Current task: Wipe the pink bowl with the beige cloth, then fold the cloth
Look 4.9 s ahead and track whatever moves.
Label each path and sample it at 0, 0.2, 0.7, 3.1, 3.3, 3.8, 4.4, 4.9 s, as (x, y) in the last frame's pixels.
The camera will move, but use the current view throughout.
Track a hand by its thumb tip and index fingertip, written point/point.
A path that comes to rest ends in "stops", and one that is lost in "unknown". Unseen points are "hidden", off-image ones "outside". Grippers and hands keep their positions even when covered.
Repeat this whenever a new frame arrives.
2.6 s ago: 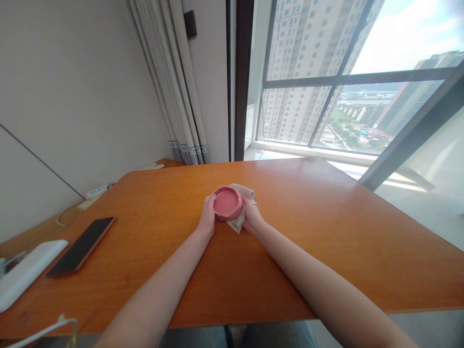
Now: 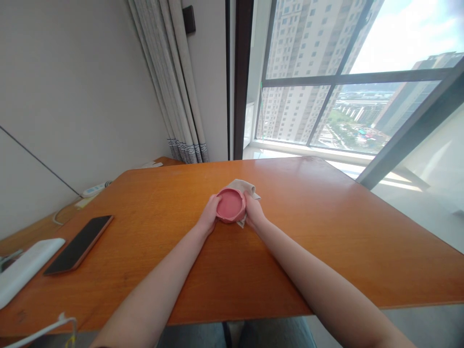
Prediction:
pink faceted bowl: (231, 206) (225, 200) (212, 194) hidden (302, 187) stops
beige cloth: (245, 198) (241, 200) (231, 215) (228, 205) (224, 207) (223, 199) (227, 201) (226, 200)
left hand: (222, 195)/(224, 195) (212, 193)/(217, 192) (200, 192)/(204, 190) (207, 193)/(210, 193) (197, 193)/(191, 193) (194, 194)/(188, 185) (217, 209)/(222, 208) (219, 211)/(224, 213)
right hand: (245, 191)/(240, 191) (241, 190)/(237, 189) (239, 197)/(247, 205) unknown

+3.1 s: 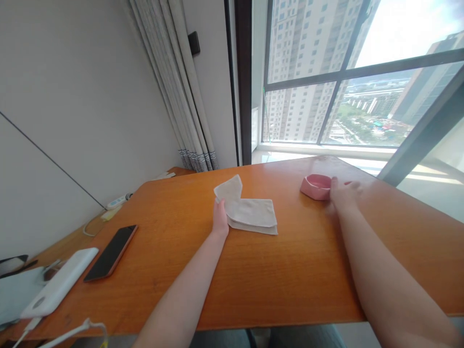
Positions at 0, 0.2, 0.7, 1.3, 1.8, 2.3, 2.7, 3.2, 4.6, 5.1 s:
beige cloth: (244, 210) (240, 212) (238, 204) (242, 206) (242, 205) (245, 207) (245, 213) (246, 212) (241, 213) (231, 210)
left hand: (223, 199)/(225, 199) (213, 199)/(207, 199) (211, 201)/(204, 192) (233, 215)/(238, 213) (235, 216)/(241, 218) (243, 208)/(243, 206) (237, 210)/(233, 203) (214, 215)/(208, 218) (218, 209)/(213, 200) (196, 213)/(193, 203)

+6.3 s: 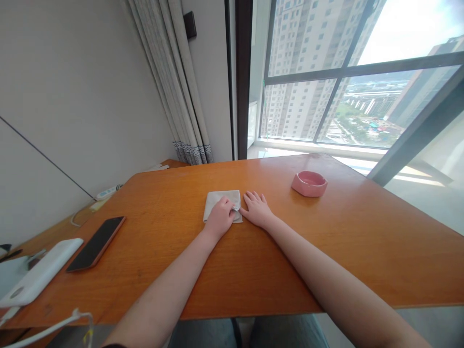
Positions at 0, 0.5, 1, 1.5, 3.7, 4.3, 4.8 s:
pink faceted bowl: (309, 184) (309, 184) (309, 184) (309, 184) hidden (245, 192) (207, 184)
beige cloth: (223, 206) (227, 205) (249, 207) (339, 218) stops
left hand: (234, 211)/(237, 212) (229, 209)/(226, 199) (226, 209)/(227, 200) unknown
right hand: (239, 208)/(243, 196) (242, 200)/(236, 189) (240, 213)/(243, 201) (326, 222)/(325, 208) unknown

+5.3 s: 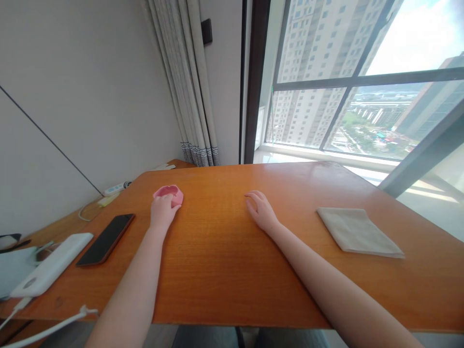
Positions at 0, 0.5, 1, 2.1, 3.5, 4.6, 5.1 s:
pink faceted bowl: (169, 196) (165, 199) (165, 200) (165, 200) (165, 200) (189, 189) (237, 199)
beige cloth: (357, 232) (357, 232) (297, 225) hidden (144, 233) stops
left hand: (180, 205)/(175, 199) (176, 207)/(169, 199) (240, 224)/(244, 215) unknown
right hand: (249, 201)/(244, 197) (283, 199)/(287, 193) (288, 217)/(281, 217) (253, 205)/(248, 205) (247, 206)/(241, 197) (250, 195)/(243, 197) (251, 193)/(244, 191)

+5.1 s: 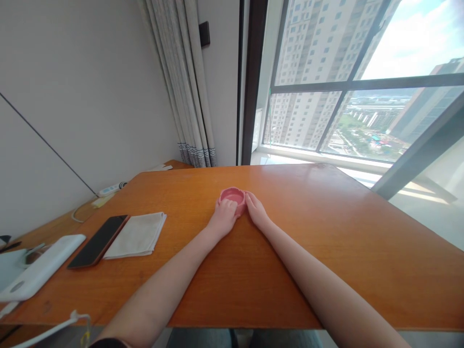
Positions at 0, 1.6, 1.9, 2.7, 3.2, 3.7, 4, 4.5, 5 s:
beige cloth: (138, 235) (173, 217) (238, 197) (245, 191) (241, 205) (232, 208) stops
left hand: (238, 214)/(237, 212) (172, 213)/(172, 204) (224, 192)/(225, 186) (224, 200)/(222, 197) (232, 203)/(222, 193) (222, 202)/(217, 191) (228, 202)/(215, 185) (225, 203)/(221, 200) (228, 201)/(225, 198)
right hand: (246, 194)/(239, 192) (246, 194)/(245, 188) (248, 186)/(234, 189) (253, 200)/(247, 195) (238, 211)/(237, 210) (229, 212)/(228, 211) stops

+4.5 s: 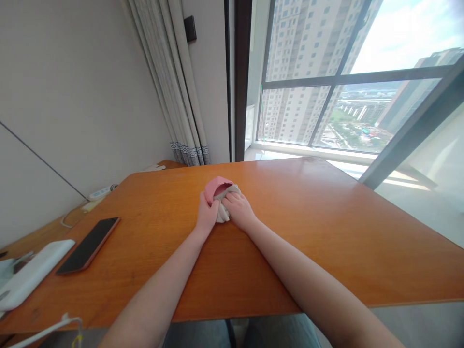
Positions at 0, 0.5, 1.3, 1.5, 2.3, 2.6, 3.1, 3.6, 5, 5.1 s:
left hand: (216, 201)/(212, 198) (220, 199)/(217, 196) (210, 196)/(209, 192) (213, 195)/(209, 190) (217, 198)/(207, 190) (216, 200)/(211, 186) (215, 198)/(211, 188) (220, 198)/(212, 189) (214, 199)/(206, 186) (218, 198)/(204, 186)

